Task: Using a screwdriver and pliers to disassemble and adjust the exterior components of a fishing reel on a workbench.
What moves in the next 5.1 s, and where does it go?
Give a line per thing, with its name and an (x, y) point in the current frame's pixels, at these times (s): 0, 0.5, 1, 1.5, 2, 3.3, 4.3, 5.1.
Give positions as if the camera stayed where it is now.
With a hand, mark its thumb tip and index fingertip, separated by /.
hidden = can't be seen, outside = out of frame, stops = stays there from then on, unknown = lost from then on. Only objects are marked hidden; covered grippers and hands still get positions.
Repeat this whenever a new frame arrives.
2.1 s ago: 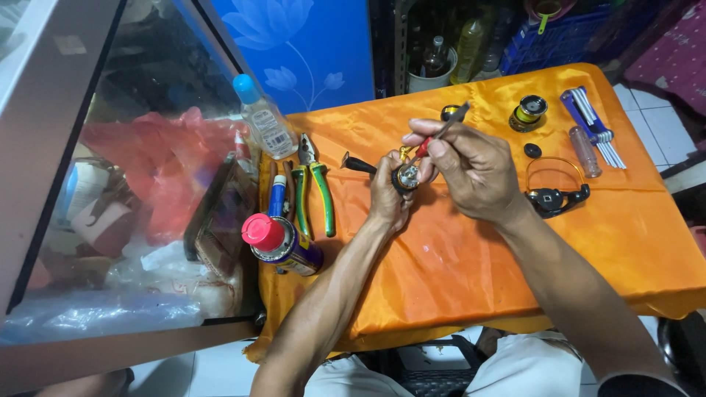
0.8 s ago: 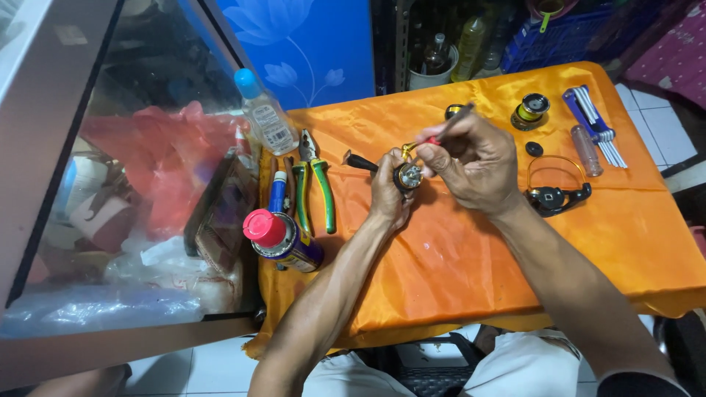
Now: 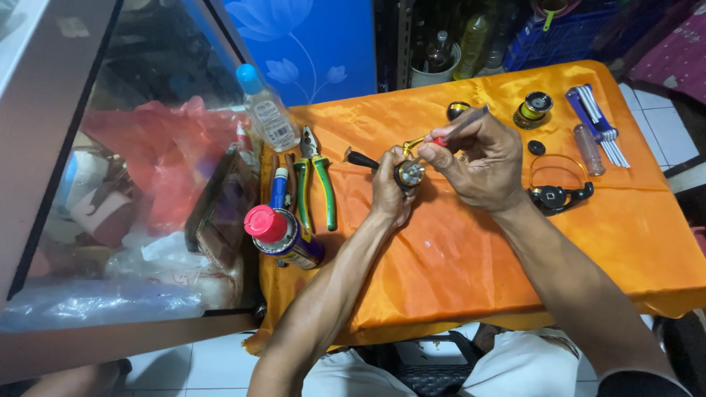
screwdriver shaft with red collar: (440, 141) (445, 139) (447, 138) (440, 138) (436, 142) (426, 143) (434, 141) (436, 143)
right hand: (427, 144)/(436, 128) (426, 143)/(455, 98) (437, 141)/(456, 93) (430, 143)/(445, 99) (438, 147)/(443, 102) (429, 143)/(421, 127) (421, 147)/(428, 130) (422, 148)/(432, 130)

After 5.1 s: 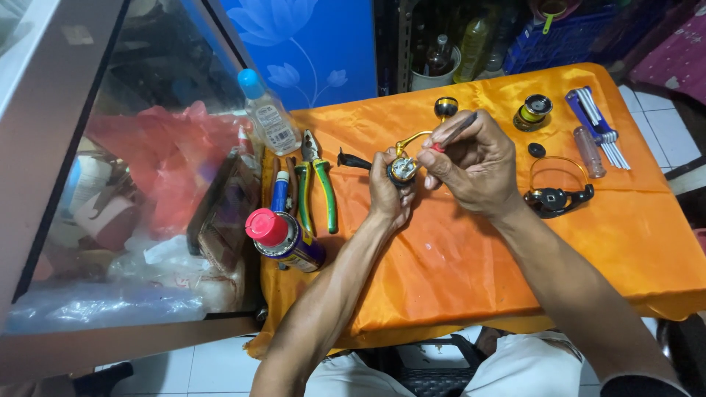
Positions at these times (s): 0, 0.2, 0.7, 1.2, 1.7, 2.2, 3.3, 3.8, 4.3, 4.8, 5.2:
right hand: (423, 152)/(434, 134) (420, 154)/(419, 133) (426, 151)/(421, 139) (422, 152)/(421, 137) (422, 153)/(416, 138) (437, 141)/(429, 126) (435, 138)/(421, 122) (433, 136)/(424, 122) (437, 136)/(424, 119) (441, 137)/(427, 119) (440, 141)/(426, 123)

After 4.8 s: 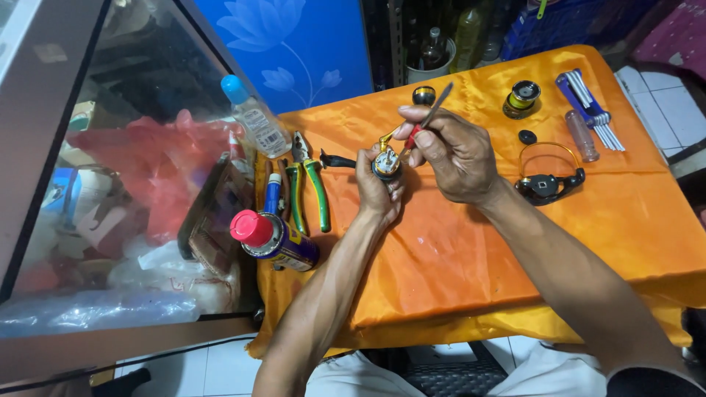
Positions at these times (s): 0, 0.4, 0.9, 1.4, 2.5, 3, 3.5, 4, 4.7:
screwdriver shaft with red collar: (414, 136) (415, 139) (411, 143) (411, 145) (412, 136) (410, 140) (416, 144) (406, 144) (425, 127)
right hand: (421, 132)/(407, 115) (421, 136)/(406, 118) (405, 144)/(399, 129) (404, 150)/(401, 121) (412, 138)/(402, 120) (411, 141)/(399, 124) (403, 150)/(409, 130) (402, 148)/(392, 131) (423, 127)/(415, 107)

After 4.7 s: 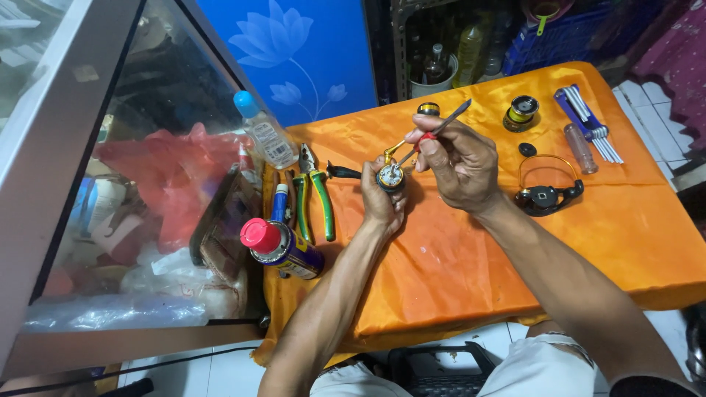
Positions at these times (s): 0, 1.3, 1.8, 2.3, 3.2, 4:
screwdriver shaft with red collar: (426, 139) (423, 142) (423, 148) (424, 137) (418, 143) (415, 152)
right hand: (423, 139)/(416, 120) (415, 145)/(415, 118) (410, 150)/(410, 122) (431, 139)/(427, 95) (415, 147)/(408, 121) (402, 155)/(407, 136)

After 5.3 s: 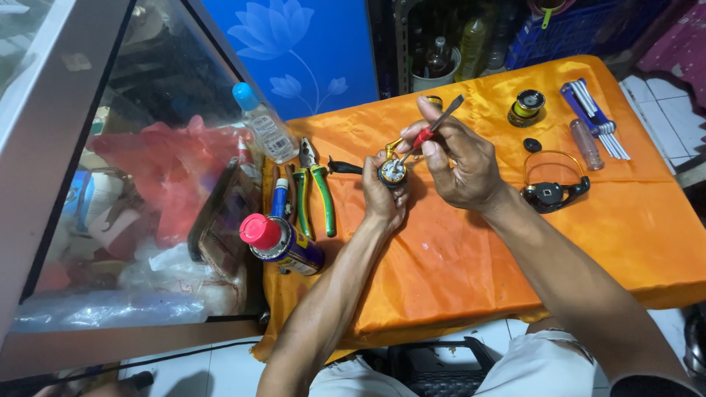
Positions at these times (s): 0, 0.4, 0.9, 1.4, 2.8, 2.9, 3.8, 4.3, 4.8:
screwdriver shaft with red collar: (422, 137) (421, 141) (423, 143) (431, 139) (429, 142) (428, 145) (418, 137) (422, 136) (440, 147)
right hand: (430, 144)/(423, 109) (420, 145)/(410, 118) (416, 148)/(416, 129) (413, 147)/(475, 89) (419, 146)/(480, 93) (414, 149)/(444, 102) (418, 138)/(409, 121) (411, 139)/(417, 125) (448, 146)/(457, 135)

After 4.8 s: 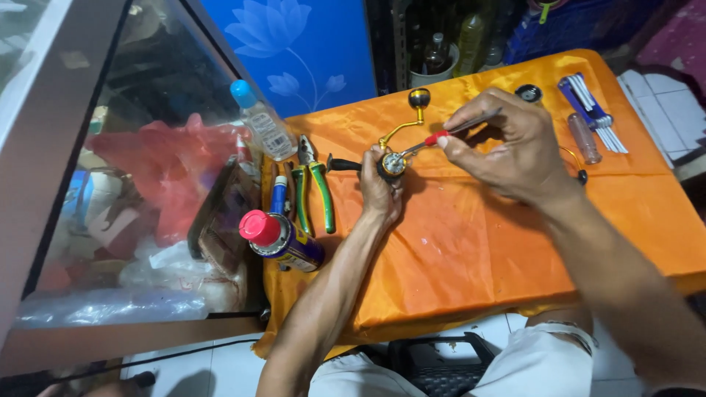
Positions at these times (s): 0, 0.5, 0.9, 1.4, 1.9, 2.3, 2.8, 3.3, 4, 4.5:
black fishing reel body with gold crank: (392, 164) (402, 174) (402, 174) (406, 178) (398, 175) (394, 172) (397, 173) (401, 174) (411, 178) (420, 184)
screwdriver shaft with red collar: (436, 139) (466, 158) (469, 166) (448, 156) (423, 148) (418, 143) (420, 145) (426, 147) (434, 155) (438, 167)
translucent screwdriver handle: (584, 138) (584, 138) (584, 138) (584, 138) (584, 138) (584, 138) (582, 138) (613, 60) (469, 145) hidden
left hand: (384, 149)/(388, 157) (386, 153)/(385, 170) (385, 154)/(385, 168) (405, 156)/(416, 167) (391, 154)/(406, 165) (389, 150)/(402, 160) (391, 152)/(404, 162) (395, 153)/(409, 164) (404, 158)/(420, 165) (415, 162)/(426, 169)
right hand: (444, 138)/(453, 127) (486, 170)/(488, 158) (475, 172)/(479, 160) (458, 161)/(465, 155) (461, 98)/(472, 85) (572, 128)/(606, 130) (563, 132)/(589, 125) (589, 75)/(600, 35) (476, 153)/(464, 140) (457, 175)/(465, 167)

